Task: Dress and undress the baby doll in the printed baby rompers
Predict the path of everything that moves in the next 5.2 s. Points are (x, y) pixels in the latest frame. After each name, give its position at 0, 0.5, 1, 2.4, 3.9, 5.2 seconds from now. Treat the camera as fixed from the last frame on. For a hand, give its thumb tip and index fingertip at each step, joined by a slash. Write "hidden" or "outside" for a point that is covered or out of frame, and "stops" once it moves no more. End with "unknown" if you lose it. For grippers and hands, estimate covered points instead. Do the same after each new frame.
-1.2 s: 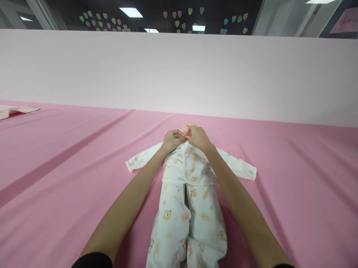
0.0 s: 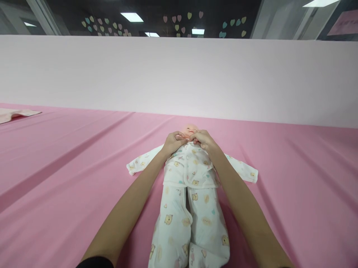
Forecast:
left hand: (190, 141)/(185, 139) (188, 143)/(187, 142) (181, 150)/(187, 149) (187, 145)/(189, 144) (188, 147)/(187, 140) (188, 153)/(188, 145)
right hand: (190, 141)/(195, 136) (190, 140)/(194, 138) (192, 145)/(192, 145) (199, 145)/(193, 137) (195, 147)/(186, 139) (193, 151)/(191, 152)

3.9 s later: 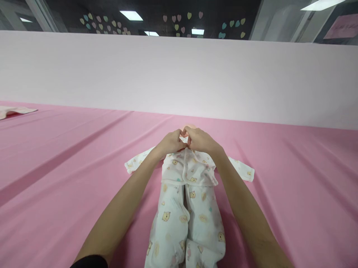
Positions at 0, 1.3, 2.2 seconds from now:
white printed baby romper: (186, 187) (189, 189) (188, 204)
left hand: (186, 146)/(185, 139) (186, 152)/(186, 145) (186, 171)/(192, 163)
right hand: (193, 146)/(184, 138) (191, 150)/(189, 151) (191, 168)/(191, 161)

